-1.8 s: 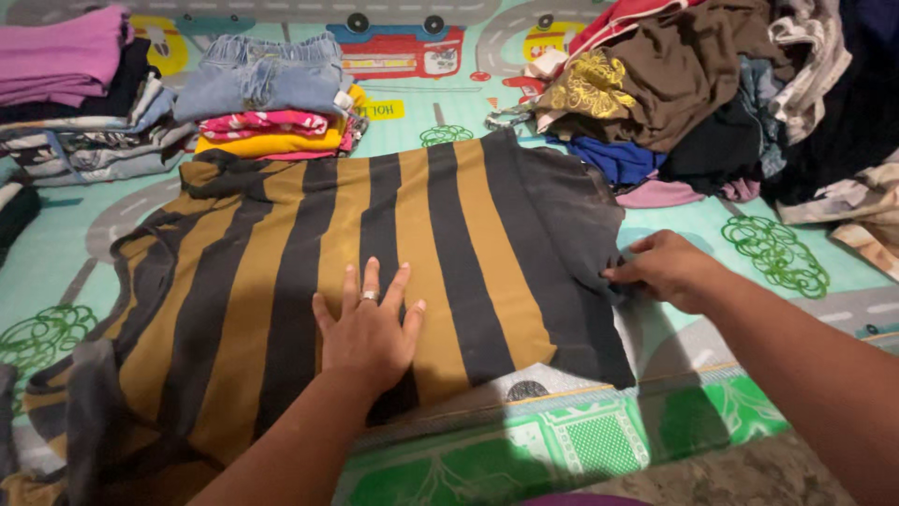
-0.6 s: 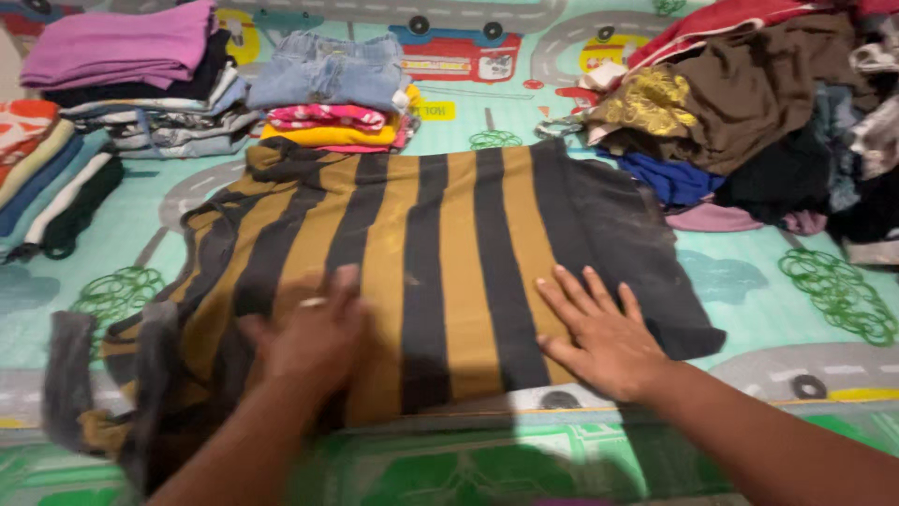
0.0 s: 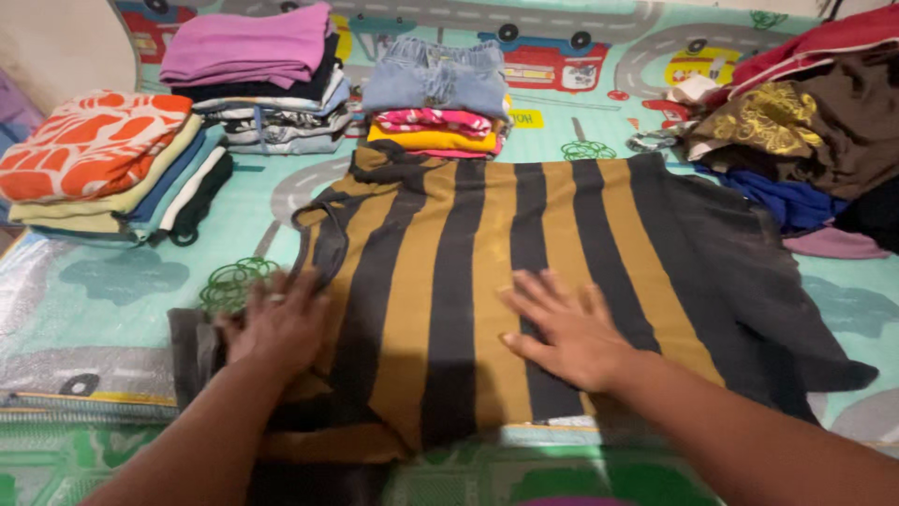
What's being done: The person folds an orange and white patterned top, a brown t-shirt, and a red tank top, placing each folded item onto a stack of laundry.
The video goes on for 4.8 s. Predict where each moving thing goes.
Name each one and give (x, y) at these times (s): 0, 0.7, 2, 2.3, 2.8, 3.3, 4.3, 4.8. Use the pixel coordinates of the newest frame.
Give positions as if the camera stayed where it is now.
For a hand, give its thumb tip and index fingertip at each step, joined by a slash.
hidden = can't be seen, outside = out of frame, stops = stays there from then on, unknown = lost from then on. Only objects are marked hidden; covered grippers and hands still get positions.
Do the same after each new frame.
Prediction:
mustard and black striped shirt: (485, 302) (487, 300) (528, 254) (514, 248) (506, 242) (496, 245) (513, 233) (518, 238)
left hand: (334, 302)/(324, 267) (404, 312)/(394, 265) (350, 299)/(348, 298) (352, 202)/(343, 179) (350, 239)/(343, 231) (500, 295)/(492, 248) (240, 183)/(226, 183) (283, 283)/(280, 277)
right hand: (508, 347)/(499, 297) (613, 324)/(630, 284) (738, 297)/(726, 291) (719, 242)/(736, 249) (709, 247)/(715, 236) (739, 295)/(761, 303) (469, 331)/(454, 264) (472, 307)/(467, 263)

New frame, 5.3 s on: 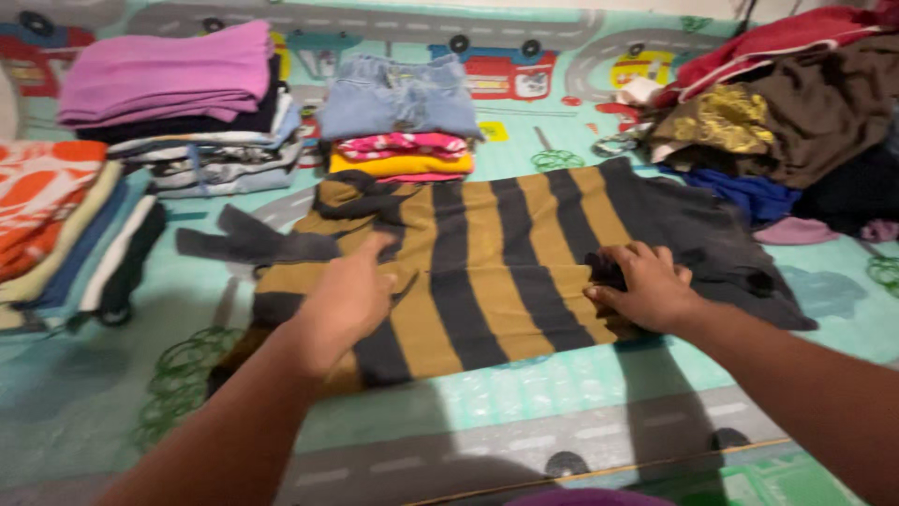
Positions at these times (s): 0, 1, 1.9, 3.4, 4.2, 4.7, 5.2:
mustard and black striped shirt: (492, 274) (502, 259) (490, 294) (505, 281) (510, 293) (517, 288) (523, 300)
left hand: (384, 281)/(381, 248) (444, 359)/(418, 322) (215, 274)/(201, 283) (338, 267)/(324, 219) (417, 340)/(410, 308) (517, 361)/(517, 344) (464, 300)/(456, 284)
right hand: (592, 292)/(599, 254) (710, 261)/(754, 222) (428, 276)/(425, 259) (424, 283)/(417, 255) (631, 315)/(632, 290) (684, 328)/(685, 316) (632, 296)/(619, 272)

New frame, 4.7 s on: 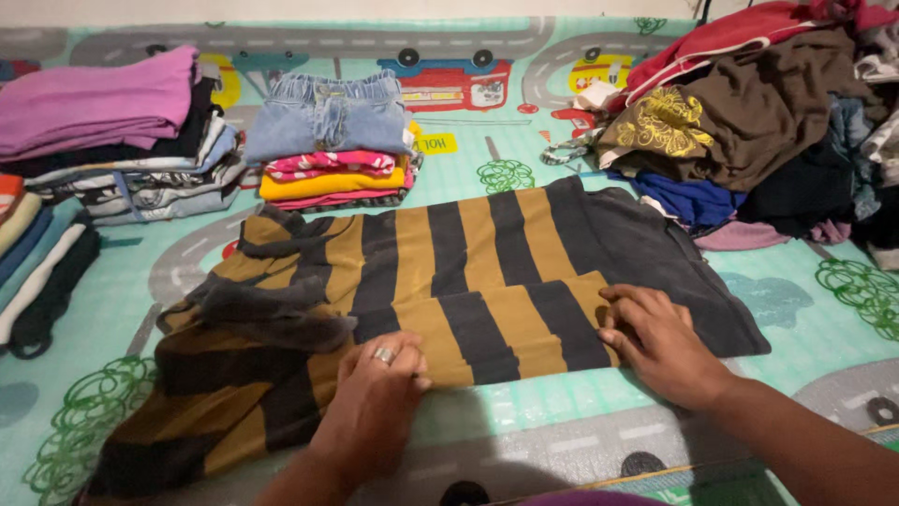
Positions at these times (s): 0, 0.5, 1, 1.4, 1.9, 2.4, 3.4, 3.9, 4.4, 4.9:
mustard and black striped shirt: (428, 302) (436, 314) (451, 311) (449, 320) (444, 305) (443, 343) (443, 343) (448, 346) (444, 349) (440, 343)
left hand: (420, 381)/(420, 362) (371, 317)/(369, 300) (263, 234)/(258, 237) (266, 196)/(257, 211) (189, 192)/(205, 186) (212, 308)/(202, 308) (344, 341)/(340, 340) (167, 275)/(156, 289) (209, 290)/(191, 305) (211, 335)/(202, 355)
right hand: (604, 338)/(609, 324) (544, 308)/(540, 281) (593, 234)/(592, 215) (582, 193)/(571, 165) (618, 184)/(618, 175) (638, 240)/(678, 252) (630, 265)/(654, 221) (428, 350)/(406, 308) (428, 352)/(406, 305) (373, 391)/(340, 349)

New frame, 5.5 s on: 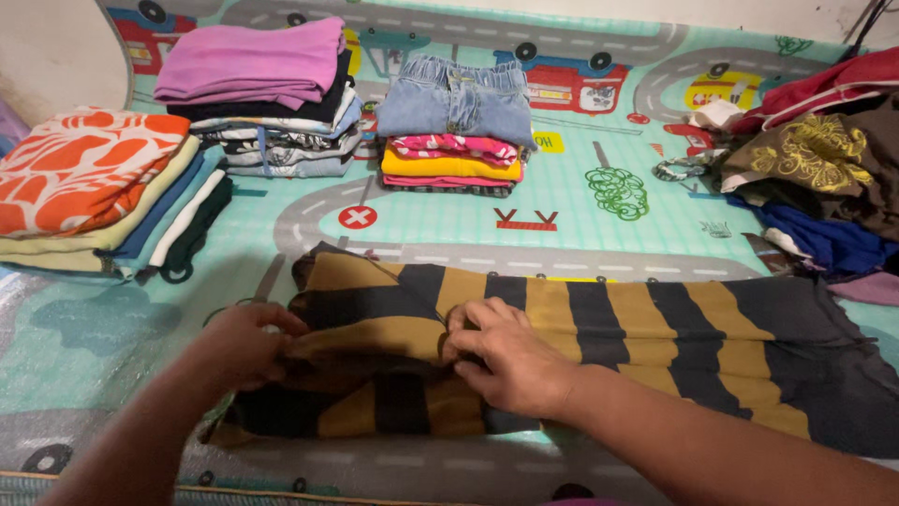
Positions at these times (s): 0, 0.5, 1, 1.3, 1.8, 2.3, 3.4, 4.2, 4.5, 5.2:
mustard and black striped shirt: (548, 358) (540, 363) (532, 352) (542, 353) (540, 355) (552, 356) (555, 357) (503, 355) (480, 360) (481, 360)
left hand: (290, 331)/(299, 331) (430, 322)/(422, 284) (409, 293)/(385, 257) (542, 319)/(526, 274) (562, 329)/(549, 276) (561, 329)/(545, 278) (436, 311)/(417, 268) (616, 279)/(631, 306) (624, 328)/(612, 306) (693, 355)/(644, 300)
right hand: (459, 378)/(450, 363) (491, 352)/(484, 301) (737, 328)/(753, 292) (676, 332)/(669, 300) (833, 320)/(862, 325) (772, 360)/(793, 347) (774, 343)/(787, 308) (752, 279)/(738, 276) (693, 309)/(686, 297) (635, 390)/(644, 312)

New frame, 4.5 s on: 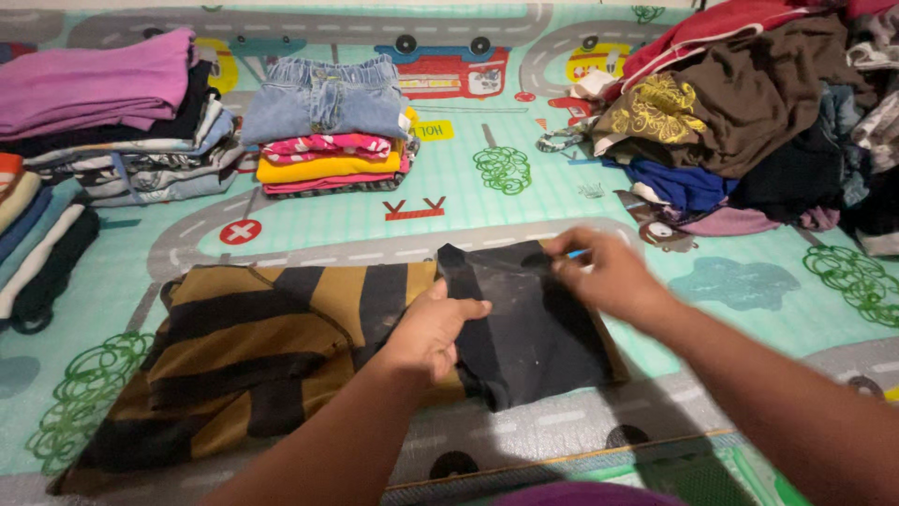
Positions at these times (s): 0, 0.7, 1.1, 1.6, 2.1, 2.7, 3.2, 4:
mustard and black striped shirt: (358, 349) (354, 349) (347, 350) (348, 350) (284, 360) (273, 354) (273, 360) (403, 291)
left hand: (487, 294)/(483, 276) (547, 308)/(507, 264) (499, 310)/(468, 270) (446, 276)/(443, 287) (293, 329)/(299, 308) (337, 321)/(312, 277) (305, 360)/(256, 308) (276, 258)/(356, 270)
right hand: (551, 266)/(549, 256) (509, 351)/(510, 276) (514, 349)/(514, 282) (506, 266)/(502, 267) (360, 341)/(351, 295) (344, 391)/(339, 299) (378, 345)/(408, 292) (435, 200)/(434, 207)

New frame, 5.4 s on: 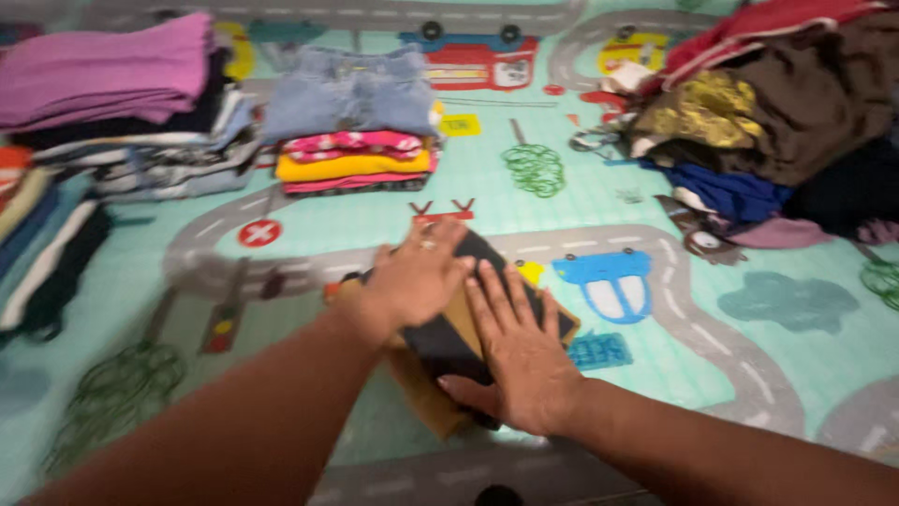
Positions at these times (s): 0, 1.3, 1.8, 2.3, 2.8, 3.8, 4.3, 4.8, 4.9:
mustard and black striped shirt: (452, 330) (472, 318) (404, 200) (342, 46) (348, 83) (350, 83) (342, 89) stops
left hand: (471, 266)/(463, 228) (405, 307)/(347, 295) (311, 167)/(326, 187) (267, 5)/(269, 18) (283, 70)/(244, 69) (338, 76)/(324, 49) (490, 130)/(475, 103) (637, 205)/(630, 185) (647, 211)/(640, 194)
right hand: (450, 382)/(479, 278) (513, 292)/(535, 257) (457, 156)/(447, 164) (401, 14)/(398, 19) (411, 71)/(429, 68) (380, 106)/(383, 78) (549, 131)/(556, 112) (771, 133)/(820, 115) (789, 121)/(837, 112)

